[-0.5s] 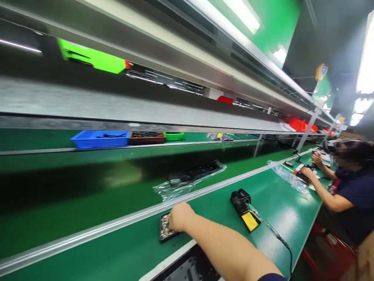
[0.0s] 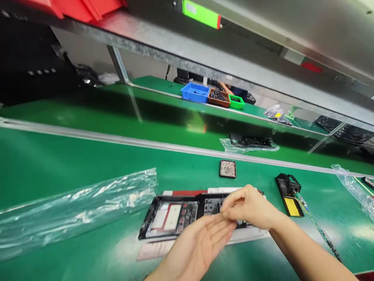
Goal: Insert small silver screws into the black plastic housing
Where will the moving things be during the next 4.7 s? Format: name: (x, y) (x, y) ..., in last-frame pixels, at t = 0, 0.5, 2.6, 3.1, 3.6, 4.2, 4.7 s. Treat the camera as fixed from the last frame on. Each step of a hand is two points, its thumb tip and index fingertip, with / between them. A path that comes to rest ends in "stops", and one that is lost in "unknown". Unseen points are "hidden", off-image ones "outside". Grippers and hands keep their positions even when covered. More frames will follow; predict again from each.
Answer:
handful of small silver screws: hidden (236, 265) hidden hidden (222, 246) (219, 242) (217, 241)
left hand: (221, 216)/(230, 214) (238, 243)/(255, 240) unknown
right hand: (226, 212)/(221, 216) (257, 250)/(236, 266) (248, 197)/(242, 201) (249, 199)/(243, 200) (252, 204)/(244, 198) (233, 230)/(226, 240) (222, 237)/(221, 242)

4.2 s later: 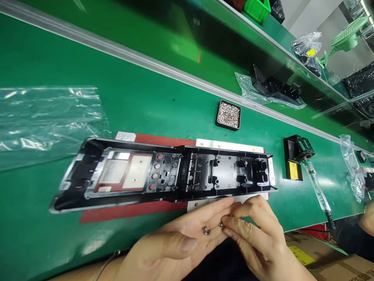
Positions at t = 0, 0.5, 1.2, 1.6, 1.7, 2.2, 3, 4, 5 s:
handful of small silver screws: (207, 230) (203, 225) (204, 228) (202, 225) (202, 223) (203, 223) (202, 222) hidden (202, 226)
small silver screw: (221, 225) (218, 221) (246, 184) (246, 182) stops
small silver screw: hidden hidden hidden hidden hidden hidden hidden (220, 189) (216, 182)
left hand: (197, 241)/(239, 199) (193, 243)/(234, 195) (196, 243)/(228, 202) (195, 240)/(226, 202) (195, 237)/(226, 200) (192, 237)/(225, 200) (194, 236)/(227, 198) (207, 224)/(234, 205) (207, 229)/(234, 200)
right hand: (234, 219)/(218, 223) (212, 215)/(209, 218) (256, 184)/(247, 186) (253, 177)/(246, 182) (255, 178)/(246, 182) (257, 184)/(248, 183) (265, 202)/(255, 194) (230, 187)/(218, 193) (250, 200)/(234, 193)

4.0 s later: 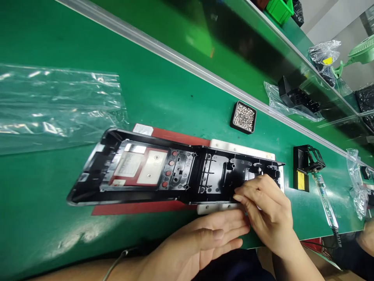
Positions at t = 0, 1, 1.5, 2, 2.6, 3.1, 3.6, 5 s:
small silver screw: (235, 194) (231, 186) stops
small silver screw: hidden hidden hidden (233, 227) (234, 165) stops
left hand: (223, 231)/(248, 213) (222, 236)/(249, 208) (221, 225)/(255, 207) (219, 245)/(249, 208) (219, 245)/(245, 221) (222, 245)/(249, 230) (258, 81)/(254, 106) (204, 201)/(232, 190)
right hand: (246, 194)/(235, 200) (265, 210)/(253, 202) (236, 224)/(216, 244) (243, 221)/(231, 228) (243, 164)/(233, 168) (258, 171)/(249, 169) (294, 221)/(288, 221) (302, 219)/(294, 211)

